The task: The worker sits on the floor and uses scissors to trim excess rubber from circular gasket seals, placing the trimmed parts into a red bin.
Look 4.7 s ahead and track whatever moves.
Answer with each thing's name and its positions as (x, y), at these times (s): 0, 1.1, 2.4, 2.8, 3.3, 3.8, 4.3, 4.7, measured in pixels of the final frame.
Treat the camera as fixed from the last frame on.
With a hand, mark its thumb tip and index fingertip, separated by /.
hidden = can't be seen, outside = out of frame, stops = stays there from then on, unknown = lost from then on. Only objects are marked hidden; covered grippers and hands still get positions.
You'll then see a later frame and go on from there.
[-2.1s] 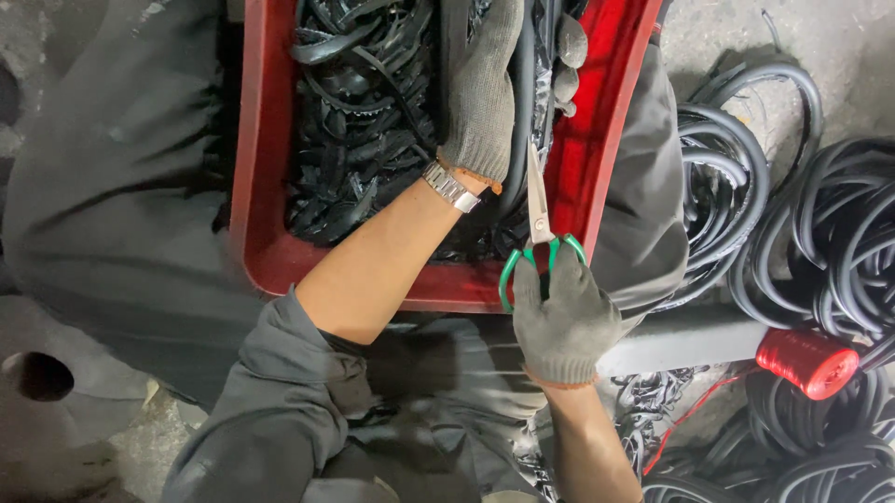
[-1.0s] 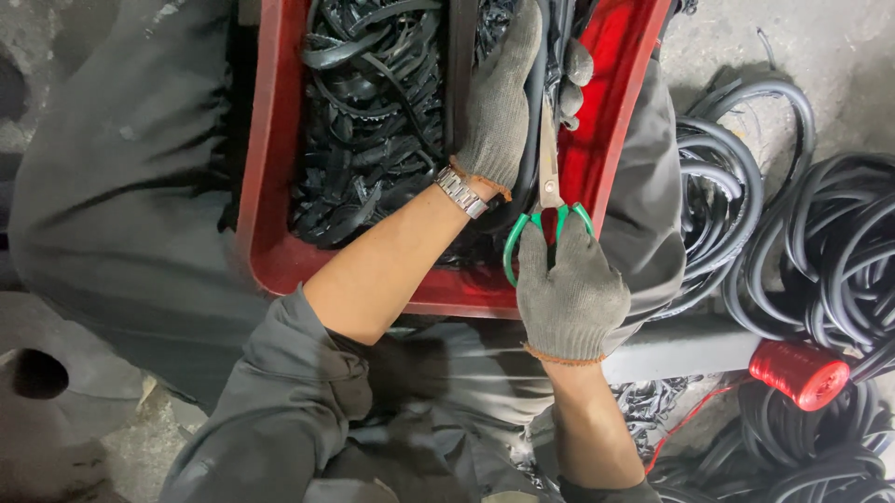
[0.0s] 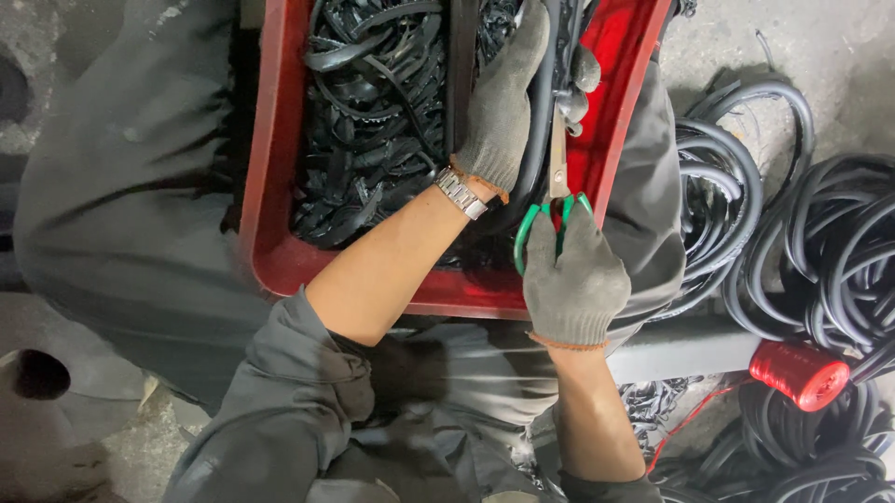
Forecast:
green-handled scissors: (558, 184) (560, 177) (570, 218) (538, 222) (530, 206) (537, 195) (536, 216) (538, 183)
black rubber gasket seal: (543, 87) (549, 79) outside (553, 44) (538, 60) stops
left hand: (531, 10)/(580, 32) (539, 17)/(588, 19) outside outside outside outside outside outside
right hand: (540, 215)/(561, 207) (539, 210)/(569, 201) (551, 254)/(586, 228) (523, 247)/(544, 233) (509, 234)/(542, 226) (521, 222)/(552, 214) (518, 239)/(537, 235) (521, 211)/(552, 199)

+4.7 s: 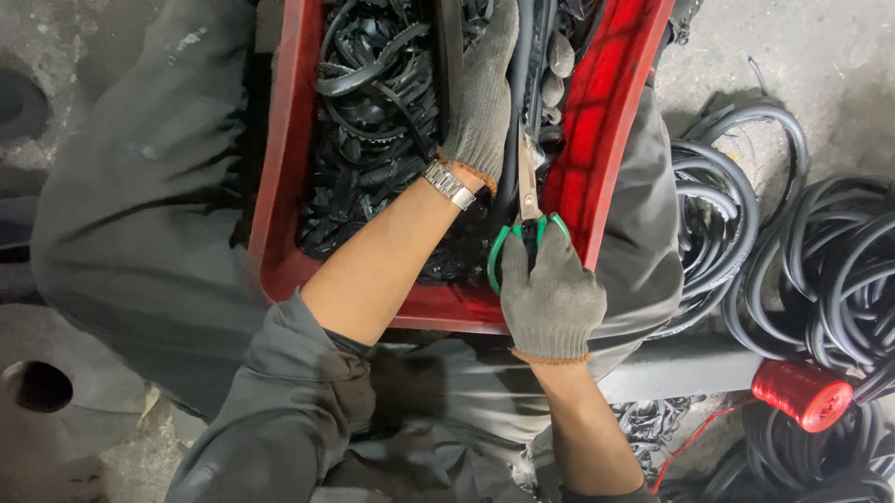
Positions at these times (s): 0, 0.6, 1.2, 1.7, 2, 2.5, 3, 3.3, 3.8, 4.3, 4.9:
green-handled scissors: (530, 207) (536, 223) (529, 210) (528, 224) (527, 207) (534, 194) (530, 211) (532, 199) (559, 167) (531, 265) (521, 253)
black rubber gasket seal: (523, 98) (525, 98) (524, 101) (526, 97) (522, 100) (527, 96) (527, 98) (532, 96) (548, 92) (553, 105) (539, 114)
left hand: outside/(544, 38) outside/(556, 51) (506, 7)/(550, 67) (510, 7)/(558, 44) (507, 8)/(561, 22) (511, 23)/(565, 28) (509, 25)/(564, 18) (520, 29)/(567, 41) (526, 38)/(578, 36) outside/(589, 35) (528, 8)/(591, 46)
right hand: (514, 233)/(544, 221) (522, 247)/(542, 234) (515, 238)/(542, 232) (514, 250)/(535, 237) (511, 235)/(539, 225) (517, 223)/(545, 219) (516, 234)/(538, 222) (512, 229)/(542, 225) (541, 197)/(561, 185) (521, 294)/(533, 280) (498, 280)/(530, 272)

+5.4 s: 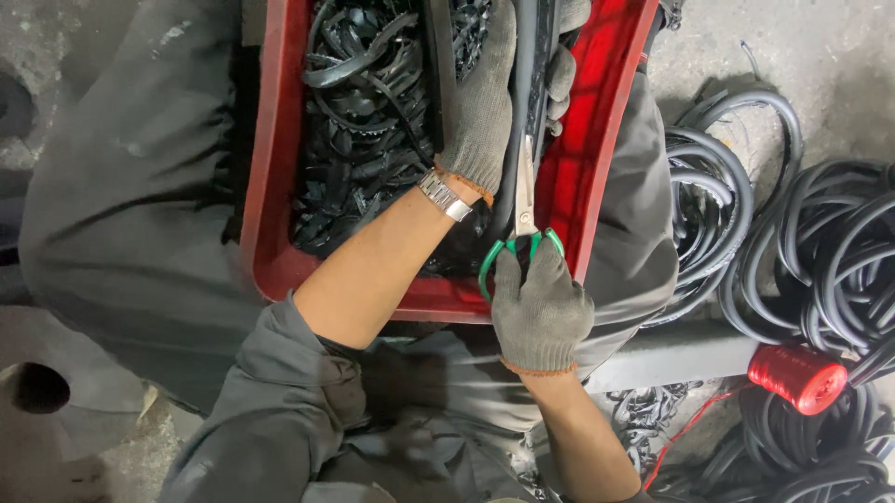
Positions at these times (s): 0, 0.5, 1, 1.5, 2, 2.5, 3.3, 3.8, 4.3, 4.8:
green-handled scissors: (524, 221) (524, 241) (521, 209) (530, 204) (532, 211) (544, 187) (540, 208) (533, 229) (563, 246) (517, 236)
black rubber gasket seal: (526, 101) (525, 102) (523, 98) (525, 99) (534, 98) (534, 94) (539, 100) (534, 100) (614, 90) (527, 98)
left hand: (505, 2)/(565, 51) outside/(565, 31) (495, 8)/(569, 24) (502, 12)/(580, 29) (515, 14)/(589, 34) (511, 33)/(588, 38) (523, 42)/(589, 52) outside/(564, 2) outside/(635, 23) outside
right hand: (504, 249)/(539, 240) (509, 269)/(525, 265) (502, 238)/(532, 228) (512, 236)/(538, 228) (513, 242)/(538, 228) (524, 219)/(551, 207) (522, 239)/(546, 226) (517, 260)/(540, 245) (537, 276)/(573, 255) (496, 260)/(523, 257)

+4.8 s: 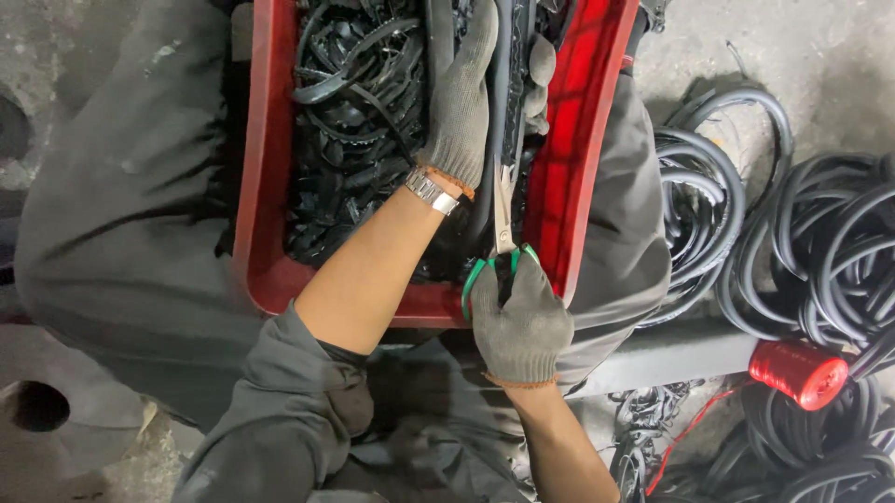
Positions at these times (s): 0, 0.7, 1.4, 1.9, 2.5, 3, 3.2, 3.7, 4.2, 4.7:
green-handled scissors: (503, 238) (497, 212) (503, 218) (507, 211) (509, 190) (511, 201) (511, 196) (519, 179) (525, 203) (531, 172)
left hand: outside (466, 15)/(497, 32) (466, 9)/(486, 12) (480, 1)/(516, 42) (475, 5)/(522, 63) (493, 9)/(542, 51) (487, 6)/(541, 26) (490, 8)/(547, 17) (493, 17)/(560, 16) (495, 34)/(564, 21)
right hand: (483, 262)/(510, 258) (476, 243)/(510, 227) (491, 244)/(509, 233) (493, 241)/(520, 228) (494, 218)/(517, 212) (491, 235)/(517, 225) (491, 228)/(522, 213) (500, 212)/(525, 198) (513, 230)/(530, 221) (514, 205)/(536, 197)

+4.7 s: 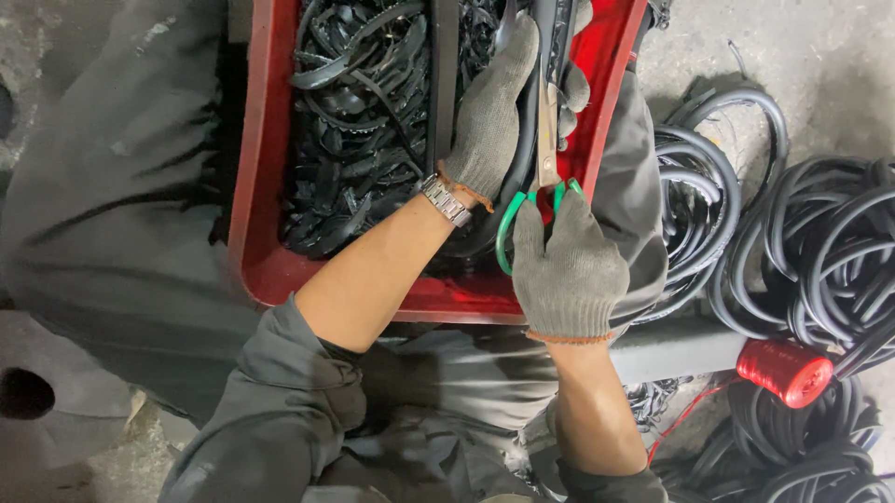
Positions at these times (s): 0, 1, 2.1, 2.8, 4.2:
green-handled scissors: (547, 169) (536, 191) (504, 223) (532, 225) (518, 314)
black rubber gasket seal: (533, 98) (535, 98) (511, 100) (534, 104) (547, 128)
left hand: (519, 25)/(588, 14) (527, 10)/(577, 28) (490, 0)/(535, 40) outside/(576, 14) (522, 5)/(581, 107)
right hand: (529, 202)/(551, 195) (512, 224)/(547, 213) (484, 252)/(517, 242) (516, 251)/(532, 243) (513, 352)/(526, 322)

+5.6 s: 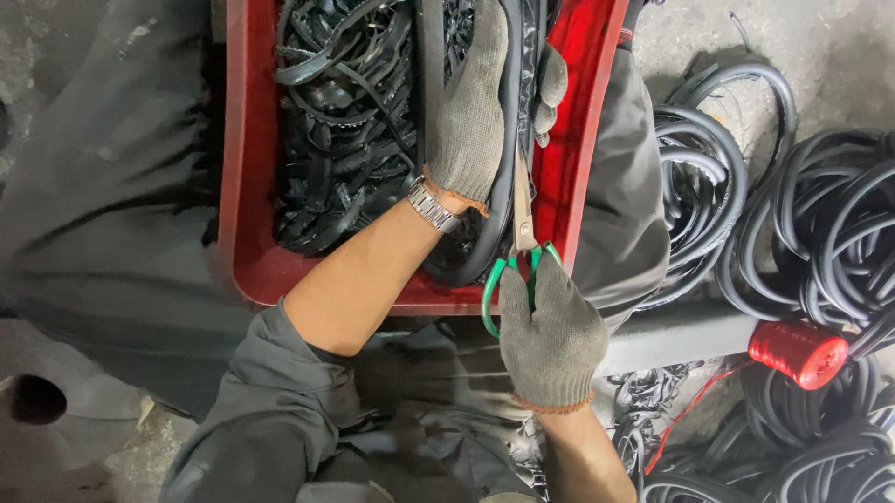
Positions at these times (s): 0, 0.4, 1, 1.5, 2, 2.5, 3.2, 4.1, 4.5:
green-handled scissors: (524, 235) (524, 244) (521, 219) (529, 233) (533, 207) (535, 190) (548, 158) (537, 283) (528, 259)
left hand: outside/(548, 89) outside/(547, 90) outside/(545, 89) (490, 1)/(561, 12) (490, 2)/outside (501, 10)/(567, 5) (505, 31)/(566, 17) outside/(536, 27) outside/(538, 34)
right hand: (514, 267)/(532, 251) (508, 270)/(526, 256) (505, 253)/(536, 234) (515, 265)/(536, 251) (516, 242)/(542, 235) (521, 229)/(543, 214) (533, 199)/(556, 204) (526, 319)/(550, 297) (512, 295)/(541, 274)

